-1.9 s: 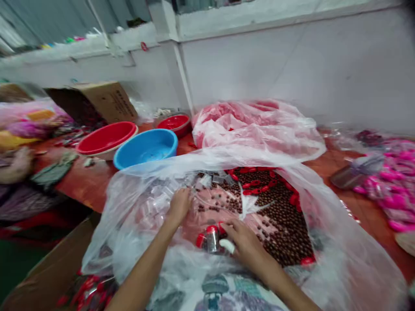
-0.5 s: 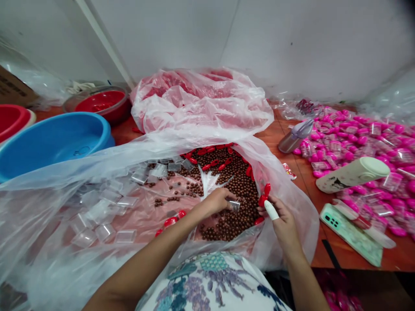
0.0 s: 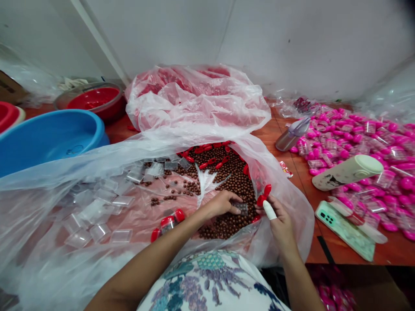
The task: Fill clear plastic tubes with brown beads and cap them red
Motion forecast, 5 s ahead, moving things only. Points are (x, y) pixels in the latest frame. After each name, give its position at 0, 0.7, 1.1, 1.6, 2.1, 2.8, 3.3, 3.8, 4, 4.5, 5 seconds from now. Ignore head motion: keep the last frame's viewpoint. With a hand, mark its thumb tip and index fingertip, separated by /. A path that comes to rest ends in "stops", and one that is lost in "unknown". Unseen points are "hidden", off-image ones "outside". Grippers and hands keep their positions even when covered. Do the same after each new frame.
clear plastic tube: (241, 208) (232, 205) (217, 207) (204, 209) (200, 216) (193, 232) (188, 239) (173, 233) stops
red plastic cap: (264, 196) (237, 196) (224, 195) (212, 195) (207, 198) (202, 213) (200, 219) (174, 222) (176, 217) stops
clear plastic tube: hidden hidden hidden hidden hidden hidden hidden hidden (159, 195) (221, 193) (232, 187)
red plastic cap: hidden hidden hidden hidden hidden hidden hidden hidden hidden (239, 176) (252, 187)
left hand: (239, 214)/(244, 202) (237, 213)/(239, 203) (228, 216)/(227, 204) (220, 215)/(215, 202) (198, 200)/(208, 202) (200, 207)/(210, 202) (190, 211)/(197, 203) unknown
right hand: (265, 204)/(266, 193) (249, 208)/(242, 197) (238, 209)/(229, 197) (222, 207)/(217, 195) (207, 222)/(211, 196) (205, 233)/(200, 208) (202, 238)/(197, 214) (181, 240)/(174, 216) (221, 197)/(210, 188) (252, 184)/(242, 175) (254, 187)/(253, 176)

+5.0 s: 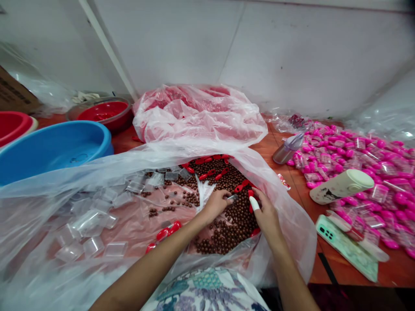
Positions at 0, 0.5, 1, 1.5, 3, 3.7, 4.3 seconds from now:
clear plastic tube: (231, 199) (240, 198) (235, 206) (218, 216) (211, 223) (207, 238) (198, 234)
red plastic cap: (252, 199) (259, 208) (250, 205) (227, 205) (219, 213) (209, 223) (204, 222)
left hand: (233, 201)/(234, 197) (242, 202)/(241, 197) (231, 211)/(233, 202) (217, 224)/(221, 211) (217, 231)/(215, 216) (205, 215)/(213, 221) (196, 212)/(212, 226)
right hand: (253, 198)/(252, 188) (263, 208)/(266, 195) (252, 204)/(253, 191) (232, 210)/(229, 196) (225, 222)/(220, 209) (212, 242)/(209, 217) (226, 214)/(220, 208)

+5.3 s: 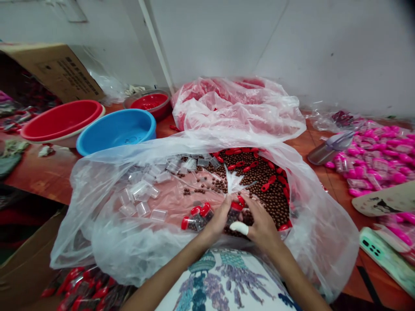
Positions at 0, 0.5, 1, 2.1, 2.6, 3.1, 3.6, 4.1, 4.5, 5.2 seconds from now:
bunch of red-capped tubes of beads: (196, 219) (196, 219) (202, 219) (197, 219) outside hidden hidden hidden hidden hidden
clear plastic tube: hidden hidden hidden hidden hidden hidden (162, 211) (235, 216) (255, 218) (257, 210)
left hand: (228, 196)/(242, 207) (229, 198)/(238, 204) (196, 202)/(206, 202) (203, 234)/(196, 209) outside/(17, 303) (77, 260)/(79, 251) (166, 214)/(167, 205) (234, 220)/(242, 214) (254, 225)/(261, 214) (256, 216)/(260, 203)
right hand: (238, 220)/(241, 196) (237, 221)/(234, 198) (222, 230)/(219, 203) (203, 230)/(202, 202) outside/(26, 282) (149, 270)/(124, 279) (252, 241)/(243, 235) (271, 254)/(251, 253) (269, 254)/(251, 254) (281, 216)/(271, 204)

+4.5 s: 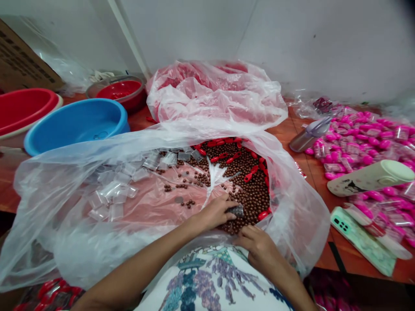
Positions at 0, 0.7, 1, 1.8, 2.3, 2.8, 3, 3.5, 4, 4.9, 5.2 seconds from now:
clear plastic tube: (236, 211) (239, 202) (229, 199) (219, 198) (219, 197) (216, 199) (212, 200) (213, 206) (207, 211) (209, 215) (187, 219)
red plastic cap: hidden hidden hidden (249, 177) (233, 194) (225, 194) (222, 195) (220, 199) (213, 201) (210, 205) (188, 209)
left hand: (236, 218)/(243, 205) (237, 209)/(241, 195) (227, 206)/(231, 193) (216, 206)/(219, 193) (214, 206)/(215, 192) (215, 208)/(214, 195) (214, 208)/(211, 197) (214, 205)/(209, 204) (202, 196)/(207, 195) unknown
right hand: (250, 244)/(233, 245) (261, 207)/(252, 196) (237, 199)/(233, 189) (255, 183)/(242, 175) (227, 201)/(225, 193) (222, 201)/(220, 187) (219, 209)/(217, 188) (213, 218)/(212, 195) (222, 208)/(221, 199) (218, 220)/(205, 202) (185, 238)/(182, 205)

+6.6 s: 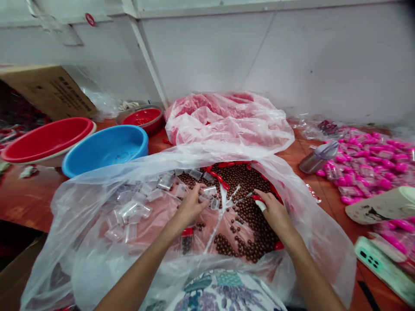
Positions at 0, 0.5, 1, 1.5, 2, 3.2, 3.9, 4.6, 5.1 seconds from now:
clear plastic tube: (209, 194) (233, 214) (247, 214) (239, 213) (253, 219) (263, 223) (244, 228) (225, 236) (224, 238)
red plastic cap: (257, 198) (271, 216) (279, 225) (278, 231) (272, 247) (272, 221) (246, 219) (232, 222) (228, 223)
left hand: (208, 200)/(210, 189) (234, 216)/(237, 214) (250, 212)/(252, 205) (238, 210)/(241, 202) (254, 221)/(252, 215) (261, 232)/(258, 220) (240, 226)/(241, 223) (219, 216)/(228, 212) (219, 217)/(231, 217)
right hand: (263, 203)/(255, 190) (274, 216)/(272, 205) (279, 227)/(279, 213) (279, 230)/(285, 222) (276, 250)/(270, 245) (280, 229)/(276, 214) (240, 239)/(242, 213) (236, 233)/(238, 214) (228, 243)/(224, 219)

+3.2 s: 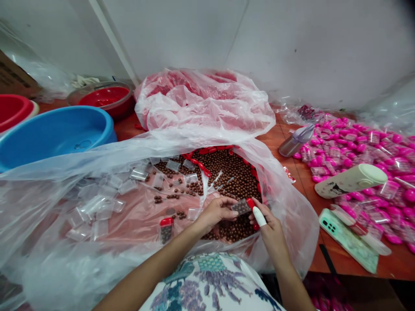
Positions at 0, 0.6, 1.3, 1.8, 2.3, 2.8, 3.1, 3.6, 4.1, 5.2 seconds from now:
clear plastic tube: (242, 206) (223, 214) (204, 223) (203, 225) (180, 233) (169, 238) (169, 238) (169, 238) hidden hidden
red plastic cap: (251, 204) (226, 204) (212, 209) (207, 210) (186, 218) (176, 224) stops
clear plastic tube: hidden hidden hidden hidden hidden hidden (131, 209) (161, 203) hidden (235, 192)
left hand: (239, 216)/(237, 205) (217, 213)/(219, 209) (196, 205)/(207, 200) (195, 206)/(209, 205) (150, 208)/(160, 203) (119, 211)/(124, 201) (132, 208)/(142, 198) (166, 205)/(161, 199) (191, 219)/(193, 210) (240, 198)/(237, 188)
right hand: (256, 211)/(254, 198) (219, 225)/(221, 199) (214, 220)/(217, 201) (206, 230)/(201, 207) (180, 246)/(176, 218) (196, 236)/(187, 227) (226, 226)/(213, 216) (194, 189)/(183, 183) (231, 205)/(226, 191) (249, 222)/(237, 205)

